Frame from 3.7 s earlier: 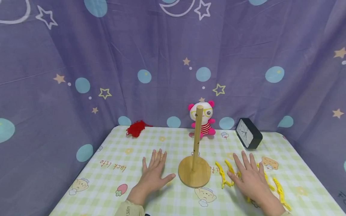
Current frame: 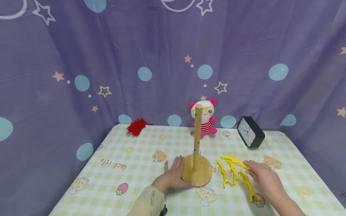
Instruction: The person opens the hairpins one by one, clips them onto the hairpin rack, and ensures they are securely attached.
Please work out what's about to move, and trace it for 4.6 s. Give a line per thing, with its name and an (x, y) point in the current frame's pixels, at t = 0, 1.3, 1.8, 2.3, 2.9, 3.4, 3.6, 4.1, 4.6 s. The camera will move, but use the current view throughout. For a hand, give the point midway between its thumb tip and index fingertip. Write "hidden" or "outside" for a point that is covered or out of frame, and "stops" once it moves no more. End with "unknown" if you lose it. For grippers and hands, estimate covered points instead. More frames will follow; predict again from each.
yellow hair clip: (236, 162) (196, 161) stops
yellow hair clip: (267, 175) (267, 175) (267, 175) (267, 175) (267, 175) (266, 174) (266, 174) (266, 173) (248, 158)
right hand: (241, 169) (201, 163) (207, 164) (235, 172) (257, 177) (262, 185) (262, 188) (263, 183) (251, 165)

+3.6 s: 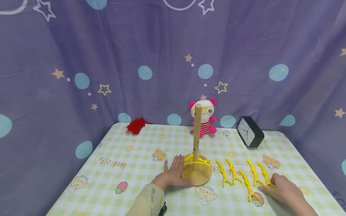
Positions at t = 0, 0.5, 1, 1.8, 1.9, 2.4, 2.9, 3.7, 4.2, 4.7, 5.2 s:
yellow hair clip: (265, 174) (265, 173) (247, 158) (216, 156) (211, 156) (199, 155) (198, 159) stops
right hand: (261, 187) (262, 183) (250, 165) (219, 160) (216, 160) (203, 159) (203, 160) (228, 166) (243, 172) (251, 180) (250, 183)

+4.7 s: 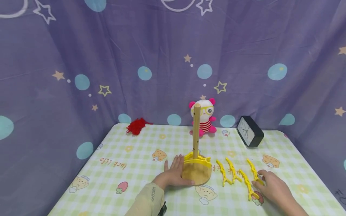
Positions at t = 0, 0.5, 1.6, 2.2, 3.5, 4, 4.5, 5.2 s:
yellow hair clip: (254, 170) (254, 171) (236, 156) (220, 157) (197, 156) stops
right hand: (250, 179) (250, 182) (241, 163) (225, 160) (202, 158) (215, 162) (232, 168) (242, 180)

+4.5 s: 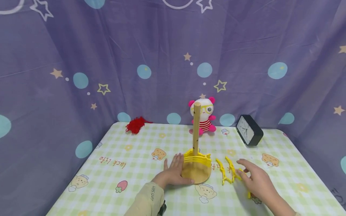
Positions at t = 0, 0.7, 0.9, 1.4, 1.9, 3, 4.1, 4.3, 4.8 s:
yellow hair clip: (247, 181) (247, 181) (247, 181) (248, 183) (247, 182) (246, 170) (231, 157) (227, 156) (210, 152)
right hand: (232, 167) (242, 179) (242, 183) (244, 190) (245, 196) (244, 183) (235, 164) (232, 160) (214, 155)

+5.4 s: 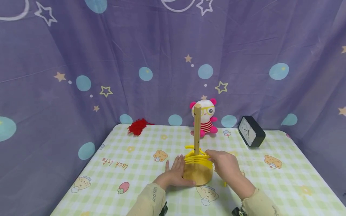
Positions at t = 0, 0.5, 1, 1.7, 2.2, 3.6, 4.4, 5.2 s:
yellow hair clip: (234, 170) (234, 170) (234, 170) (234, 170) (234, 170) (235, 166) (230, 154) (208, 152)
right hand: (204, 157) (208, 157) (221, 164) (229, 172) (232, 177) (233, 174) (236, 159) (214, 154)

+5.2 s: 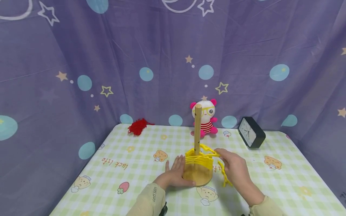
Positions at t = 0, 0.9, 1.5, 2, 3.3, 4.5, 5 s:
yellow hair clip: (208, 152) (199, 152) stops
yellow hair clip: (224, 173) (224, 173) (224, 173) (224, 173) (225, 173) (228, 158) (230, 150)
right hand: (215, 154) (205, 155) (220, 160) (223, 169) (222, 185) (228, 166) (235, 155)

